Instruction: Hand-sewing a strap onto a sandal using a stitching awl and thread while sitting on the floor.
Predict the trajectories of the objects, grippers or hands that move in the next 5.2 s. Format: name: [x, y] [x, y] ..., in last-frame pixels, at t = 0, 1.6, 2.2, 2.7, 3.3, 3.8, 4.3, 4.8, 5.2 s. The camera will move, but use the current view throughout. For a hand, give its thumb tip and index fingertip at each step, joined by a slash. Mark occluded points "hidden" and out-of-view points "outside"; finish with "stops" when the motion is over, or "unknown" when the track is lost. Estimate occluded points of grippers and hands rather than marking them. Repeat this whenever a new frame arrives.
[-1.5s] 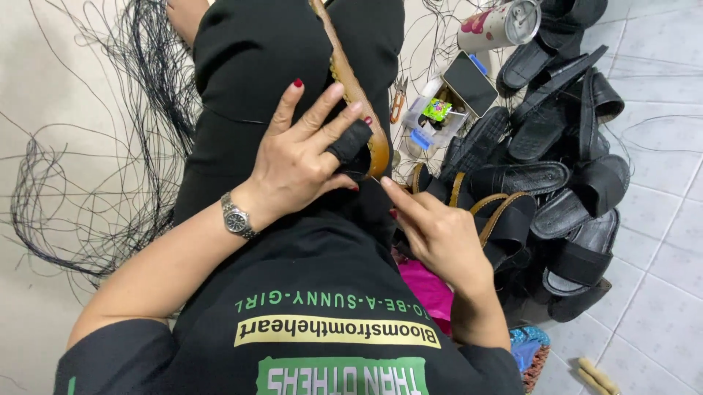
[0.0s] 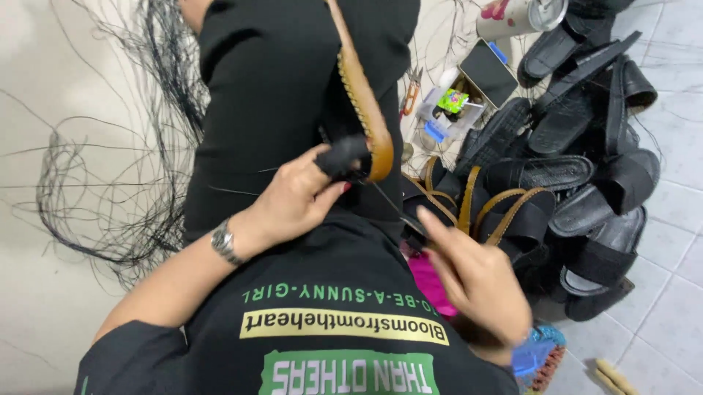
black sandal with tan sole: [354, 93] [333, 94] [337, 90] [350, 84] [338, 91] [345, 100] stops
wooden-handled stitching awl: [431, 234] [659, 258] [392, 207] [407, 207] [377, 238] [388, 243] [421, 226] [412, 227] [411, 225]
black sewing thread: [387, 200] [298, 166] [351, 187] [356, 186] [349, 213] [349, 218] [269, 180] [294, 180] [292, 176]
right hand: [430, 251]/[414, 211] [648, 218]/[668, 226] [357, 195]/[358, 196] [372, 198]/[370, 193] [353, 233]/[353, 231] [359, 237]/[355, 231] [393, 221]/[389, 211] [384, 222]/[381, 213] [384, 220]/[381, 210]

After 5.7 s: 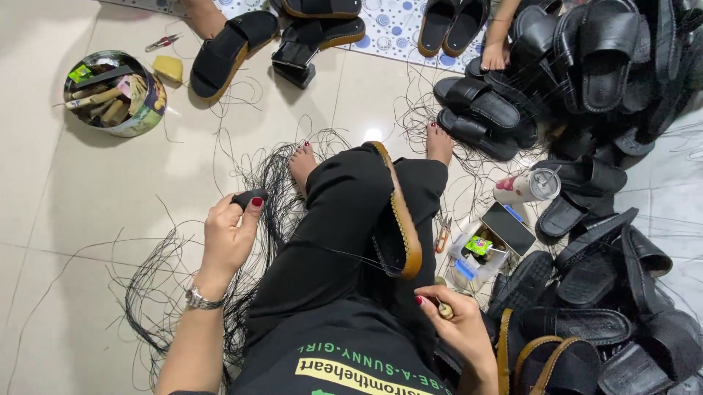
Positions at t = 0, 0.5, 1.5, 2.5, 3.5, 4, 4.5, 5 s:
black sandal with tan sole: [395, 211] [395, 211] [398, 208] [398, 207] [394, 242] [395, 247] [391, 230] [387, 213]
wooden-handled stitching awl: [443, 309] [435, 307] [424, 298] [427, 302] [444, 285] [439, 283] [431, 264] [417, 255]
black sewing thread: [351, 258] [374, 261] [372, 266] [369, 264] hidden hidden hidden [312, 264]
left hand: [261, 202]/[259, 209] [336, 265]/[333, 256] [384, 301]/[372, 299] [388, 310]/[375, 305] [370, 283]/[379, 278] [365, 289]/[374, 271] [371, 279]/[364, 277] [370, 294]/[347, 297]
right hand: [420, 305]/[416, 295] [415, 301]/[413, 293] [399, 288]/[397, 282] [403, 291]/[401, 282] [423, 282]/[423, 292] [418, 278]/[416, 290] [410, 255]/[414, 231] [396, 250]/[402, 221]

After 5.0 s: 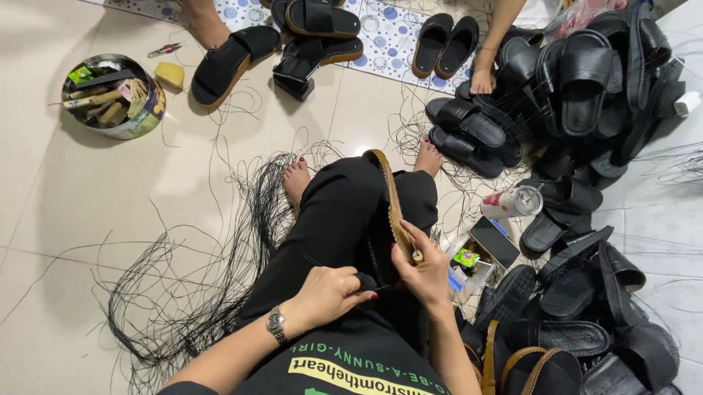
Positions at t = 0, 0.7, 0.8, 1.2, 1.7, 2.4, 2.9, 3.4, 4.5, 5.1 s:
black sandal with tan sole: [390, 214] [392, 212] [393, 211] [389, 196] [395, 203] stops
wooden-handled stitching awl: [417, 256] [418, 256] [419, 256] [444, 264] [432, 281] [429, 282] [422, 281] [417, 275] [441, 303] [442, 297]
black sewing thread: [313, 261] [308, 259] [307, 259] [305, 258] [393, 266] [389, 263] [388, 265] [386, 257] [413, 275] [404, 278]
left hand: [370, 292]/[347, 295] [371, 275]/[337, 284] [371, 274]/[337, 283] [188, 201]/[171, 206] [388, 262]/[390, 232] [392, 260]/[391, 231] [387, 258]/[391, 233] [382, 257]/[378, 240] [381, 266]/[383, 253] [390, 264]/[391, 245]
right hand: [397, 250]/[404, 222] [391, 249]/[402, 227] [391, 248]/[403, 226] [442, 277]/[437, 247] [425, 293]/[409, 259] [425, 293]/[410, 257] [416, 292]/[404, 261] [407, 277]/[401, 256] [448, 319]/[438, 284] [412, 295]/[413, 298]

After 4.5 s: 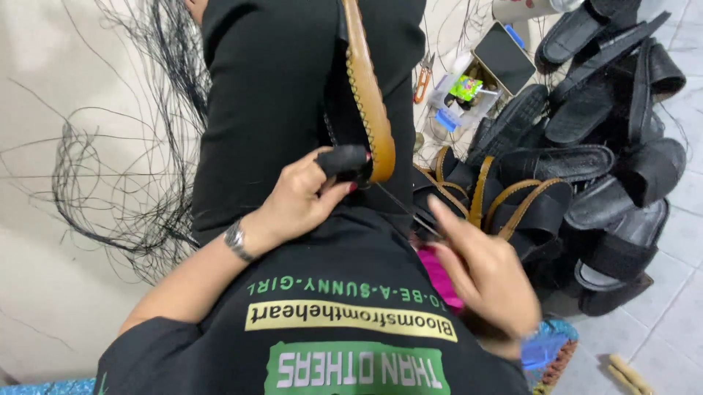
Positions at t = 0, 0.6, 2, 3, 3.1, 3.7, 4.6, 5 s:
black sandal with tan sole: [358, 88] [354, 91] [350, 89] [345, 97] [348, 92] [348, 99] [353, 93] [353, 100]
wooden-handled stitching awl: [431, 232] [431, 224] [428, 204] [397, 193] [399, 194] [402, 195] [408, 196] [396, 193]
black sewing thread: [393, 199] [381, 204] [358, 191] [351, 182] [356, 185] [336, 241] [357, 177] [355, 187]
left hand: [349, 190]/[350, 173] [361, 186]/[359, 160] [329, 201]/[297, 201] [341, 160]/[298, 177] [341, 166]/[295, 182] [335, 202]/[308, 204] [363, 173]/[348, 147] [365, 175]/[345, 151]
right hand: [439, 248]/[426, 209] [392, 225]/[394, 227] [403, 185]/[411, 166] [363, 185]/[365, 189] [364, 188]/[367, 192] [359, 293]/[327, 277] [409, 209]/[386, 166] [400, 209]/[373, 177]

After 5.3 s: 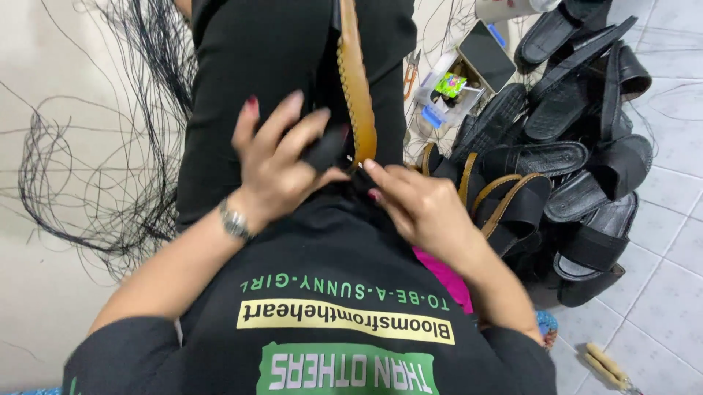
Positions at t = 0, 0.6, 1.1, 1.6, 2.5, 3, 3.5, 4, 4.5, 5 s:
black sandal with tan sole: [351, 75] [349, 86] [346, 83] [349, 83] [341, 92] stops
wooden-handled stitching awl: [390, 183] [381, 180] [373, 177] [387, 182] [419, 202] [397, 213] [397, 204] [397, 195] [388, 177] [394, 178]
black sewing thread: [349, 170] [355, 181] [352, 174] [356, 177] [371, 194] [347, 187] [300, 163] [365, 185] [344, 165] [342, 198]
left hand: [347, 168]/[333, 143] [338, 192]/[341, 178] [347, 174]/[340, 162] [343, 191]/[346, 179] [356, 184]/[347, 152] [322, 192]/[321, 195] [44, 92]/[44, 78] [332, 202]/[329, 206] [334, 142]/[301, 169] [304, 182]/[277, 186]
right hand: [380, 190]/[369, 163] [391, 187]/[374, 173] [383, 187]/[377, 171] [401, 197]/[381, 172] [394, 216]/[398, 218] [371, 212]/[359, 201] [678, 192]/[652, 214] [361, 197]/[368, 197] [356, 168]/[359, 177] [395, 275]/[361, 281]

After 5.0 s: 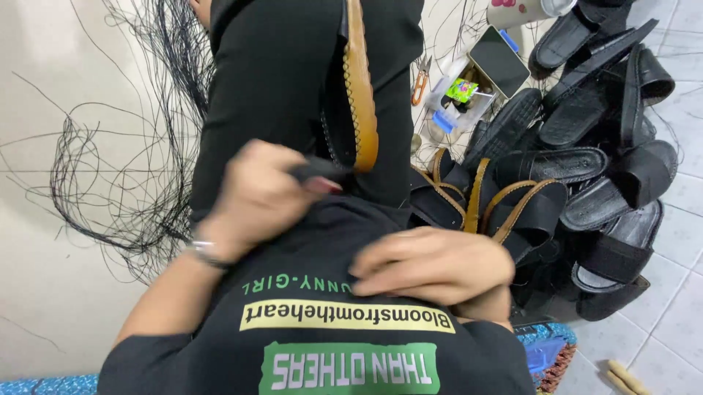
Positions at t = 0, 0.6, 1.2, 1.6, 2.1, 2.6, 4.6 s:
black sandal with tan sole: [353, 82] [354, 90] [357, 83] [352, 82] [362, 81] [370, 84] [347, 100]
wooden-handled stitching awl: [399, 175] [408, 176] [394, 178] [383, 186] [387, 173] [397, 194] [619, 189]
black sewing thread: [346, 192] [341, 173] [351, 174] [344, 182] [361, 175] [369, 189] [299, 163]
left hand: [309, 174]/[282, 177] [342, 188]/[336, 126] [352, 162]/[329, 153] [336, 191]/[305, 193] [345, 185]/[344, 175] [368, 195]/[358, 156] [86, 110]/[67, 129]
right hand: [395, 269]/[360, 273] [400, 193]/[372, 164] [394, 193]/[371, 158] [377, 193]/[366, 170] [393, 177]/[379, 164] [408, 212]/[384, 173] [610, 161]/[617, 152]

